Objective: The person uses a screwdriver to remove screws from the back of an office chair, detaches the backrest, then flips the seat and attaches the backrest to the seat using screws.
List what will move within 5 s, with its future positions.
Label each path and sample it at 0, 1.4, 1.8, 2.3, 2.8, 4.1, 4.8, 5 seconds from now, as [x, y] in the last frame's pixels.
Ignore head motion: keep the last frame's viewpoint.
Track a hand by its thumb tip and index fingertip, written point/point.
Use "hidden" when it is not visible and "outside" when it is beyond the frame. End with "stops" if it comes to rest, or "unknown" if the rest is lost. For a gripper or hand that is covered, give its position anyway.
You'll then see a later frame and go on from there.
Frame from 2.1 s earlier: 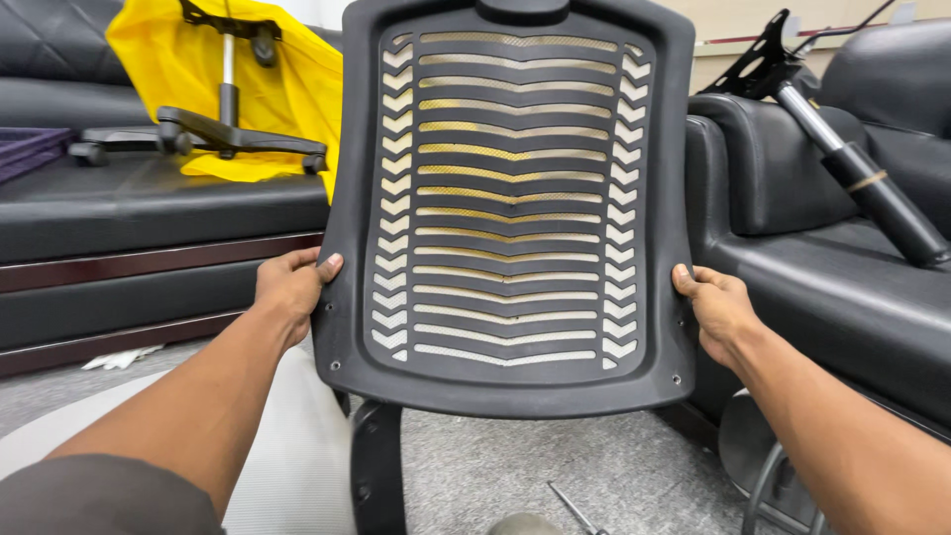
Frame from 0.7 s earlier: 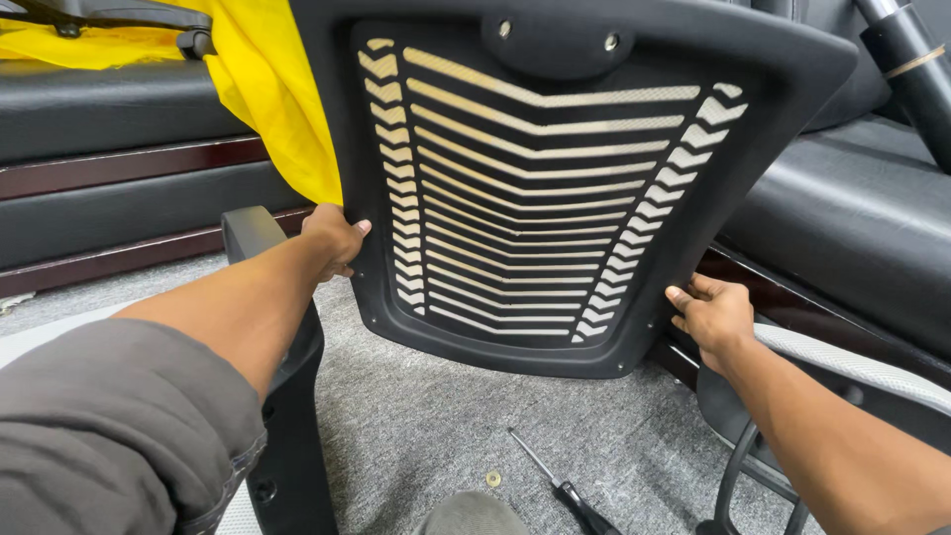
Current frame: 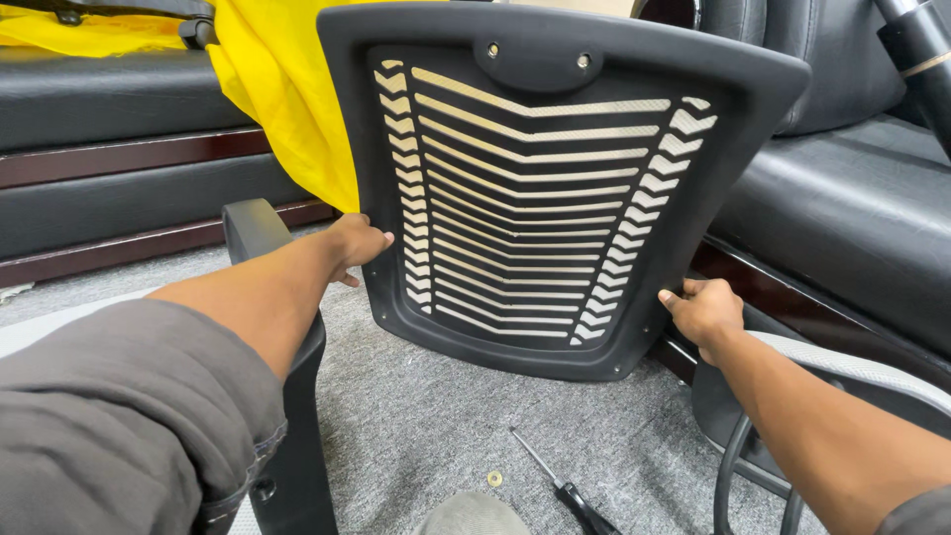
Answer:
black slatted chair backrest: [528, 205] [343, 491] stops
grey chair seat with armrests: [134, 431] [134, 431] [134, 431] [134, 431] [134, 431] [60, 525] [99, 514] [117, 516]
left hand: [392, 236]/[372, 226] [397, 263]/[393, 241] [271, 275]/[279, 254] [76, 337]/[93, 312] outside outside outside outside
right hand: [663, 295]/[672, 289] [581, 407]/[586, 386] [523, 377]/[532, 359] [381, 336]/[390, 318] [229, 347]/[233, 325] [124, 465]/[128, 443] outside outside

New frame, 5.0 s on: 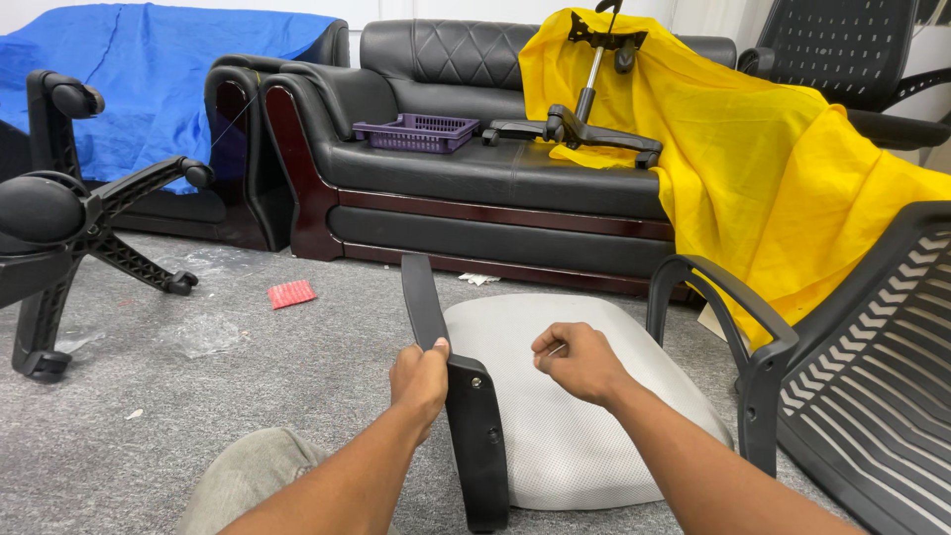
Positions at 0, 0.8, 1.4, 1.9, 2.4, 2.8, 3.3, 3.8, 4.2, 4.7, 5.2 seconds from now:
grey chair seat with armrests: [576, 398] [569, 385] [555, 386] [556, 383] [559, 388] [563, 382] stops
small metal screw: [553, 351] hidden hidden hidden hidden hidden [611, 442] [733, 445] [868, 505] hidden hidden
left hand: [439, 344]/[438, 365] [428, 338]/[445, 353] [423, 341]/[420, 367] [464, 454]/[460, 468] [494, 476]/[425, 468] [514, 475]/[494, 512] [579, 432]/[576, 454] [675, 434]/[666, 452] [744, 471]/[731, 489] [751, 495]/[736, 509] [725, 484]/[711, 497]
right hand: [538, 360]/[537, 353] [457, 388]/[473, 370] [473, 439]/[479, 431] outside outside [536, 525]/[538, 519] [615, 448]/[617, 439] [732, 445]/[738, 437] [871, 509]/[875, 497] outside outside

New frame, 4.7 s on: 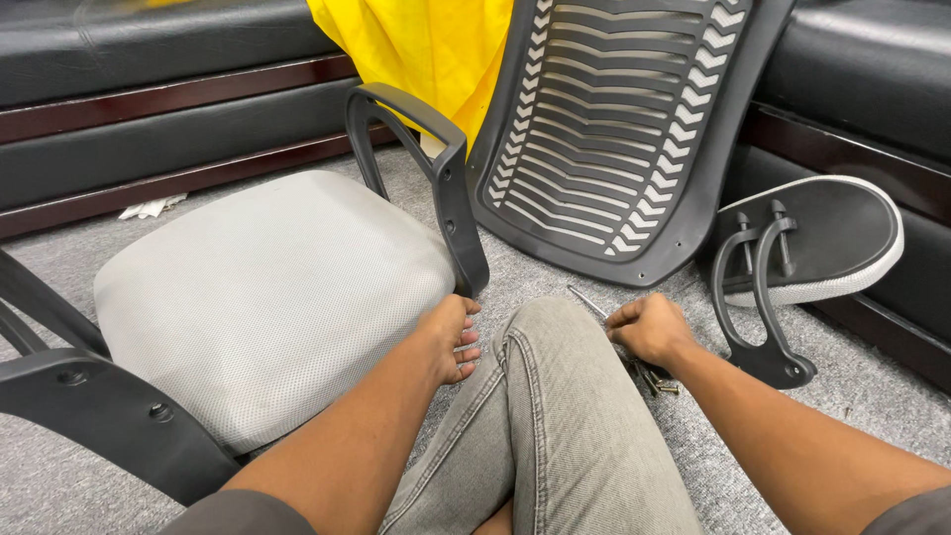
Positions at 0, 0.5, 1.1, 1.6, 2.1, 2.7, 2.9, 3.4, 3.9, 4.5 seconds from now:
grey chair seat with armrests: [275, 297] [275, 297] [275, 297] [275, 297] [275, 297] [260, 301] [259, 301] [226, 292] [177, 237] [107, 169]
black-handled screwdriver: [602, 317] [610, 332] [533, 286] [508, 309] [479, 326] stops
left hand: [477, 307]/[472, 323] [455, 310]/[451, 326] [365, 319]/[367, 335] [267, 362]/[277, 377] [229, 403]/[245, 437] [208, 436]/[138, 515] [190, 449]/[135, 481] [18, 431]/outside outside unknown
right hand: [614, 337]/[611, 326] [618, 349]/[631, 330] [573, 285]/[581, 276] [545, 296]/[552, 288] [490, 297]/[515, 262] [452, 293]/[485, 263] [451, 290]/[483, 253] [421, 264]/[460, 227] [407, 127]/[454, 119] outside

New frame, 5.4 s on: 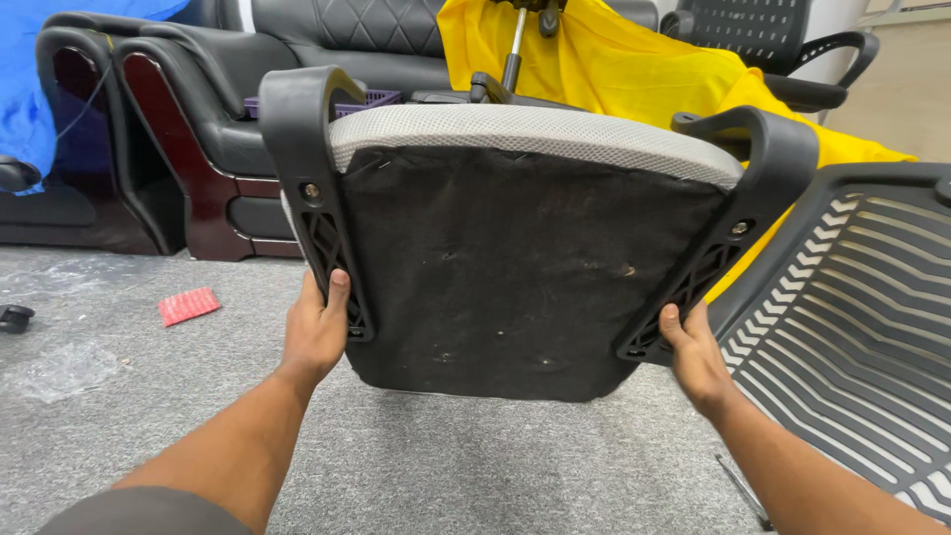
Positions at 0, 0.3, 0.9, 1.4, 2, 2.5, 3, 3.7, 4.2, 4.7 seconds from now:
grey chair seat with armrests: [513, 260] [510, 267] [510, 339] [499, 391] [503, 407] [478, 409] [466, 401] [461, 400] [472, 385] [472, 385]
left hand: [342, 268]/[332, 264] [344, 268]/[335, 267] [344, 238]/[317, 295] [345, 278]/[310, 306] [399, 326]/[352, 298] [539, 360]/[507, 320] [553, 365]/[538, 325] [641, 371]/[596, 320] [673, 377]/[627, 320] [672, 380]/[630, 318]
right hand: [670, 297]/[691, 276] [666, 300]/[675, 278] [686, 279]/[693, 313] [637, 281]/[670, 309] [617, 311]/[645, 312] [568, 354]/[585, 322] [577, 397]/[579, 354] [670, 386]/[699, 341] [772, 469]/[783, 448] outside/[782, 528]

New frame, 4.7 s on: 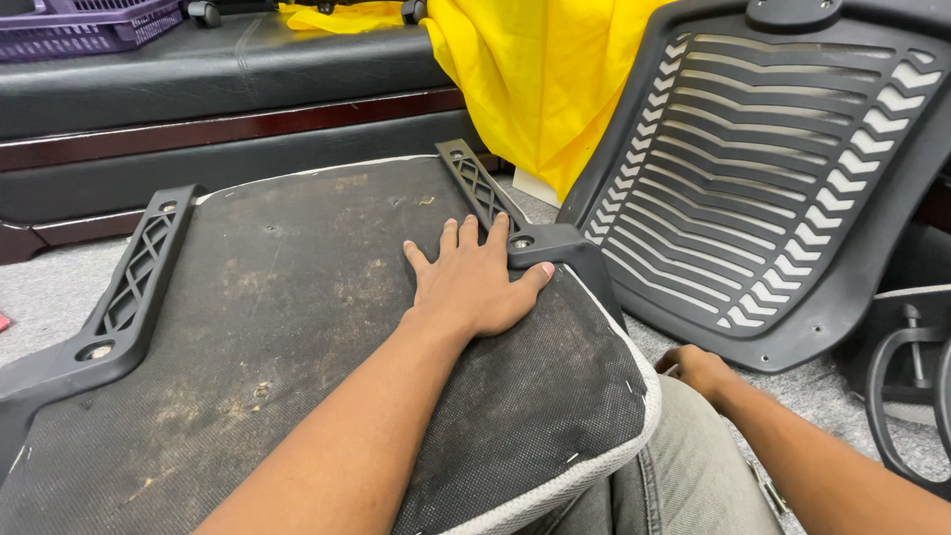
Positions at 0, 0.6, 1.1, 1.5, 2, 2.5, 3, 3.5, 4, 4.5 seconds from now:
black-handled screwdriver: hidden [653, 293] [656, 171] [627, 83] [537, 116] [523, 118] [516, 122] [523, 122] stops
left hand: [545, 274]/[497, 217] [550, 278]/[501, 226] [539, 271]/[503, 232] [540, 275]/[503, 237] [529, 255]/[519, 231] [526, 256]/[517, 237] stops
right hand: [655, 386]/[660, 372] [658, 296]/[665, 281] [645, 171]/[694, 108] [622, 71]/outside [537, 100]/outside [515, 105]/[548, 10] [495, 96]/[539, 16] [521, 91]/[550, 19] [496, 73]/[548, 36] [522, 64]/[541, 22]

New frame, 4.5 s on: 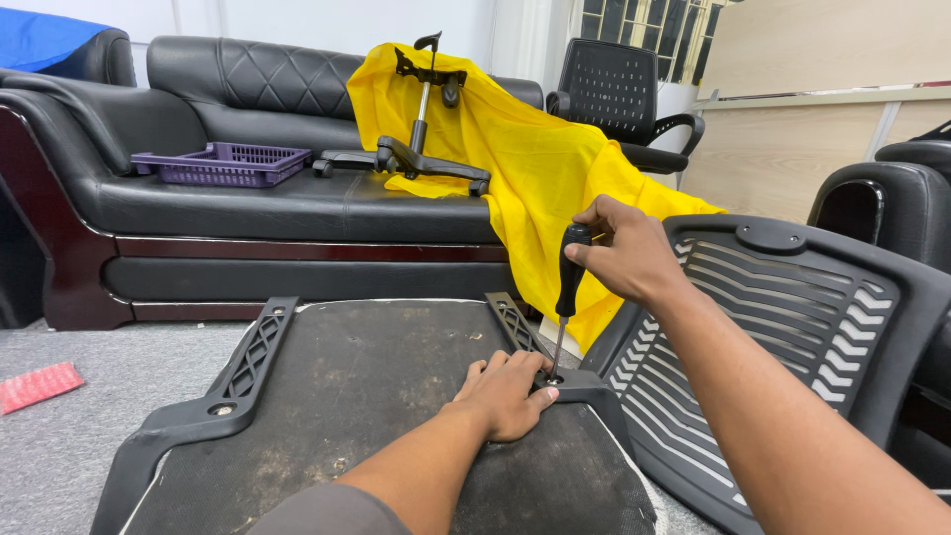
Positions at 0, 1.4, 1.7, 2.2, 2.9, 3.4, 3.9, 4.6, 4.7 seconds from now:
left hand: [554, 392]/[548, 369] [554, 399]/[547, 365] [554, 398]/[546, 361] [554, 399]/[549, 367] [557, 401]/[550, 369] [556, 401]/[552, 368] [557, 401]/[552, 366] [549, 370]/[544, 355] [549, 332]/[543, 317]
right hand: [570, 252]/[584, 227] [556, 261]/[565, 223] [559, 253]/[556, 217] [558, 247]/[555, 215] [561, 242]/[571, 216] [573, 244]/[583, 218] [575, 241]/[581, 212] [550, 246]/[553, 217] [552, 246]/[555, 217]

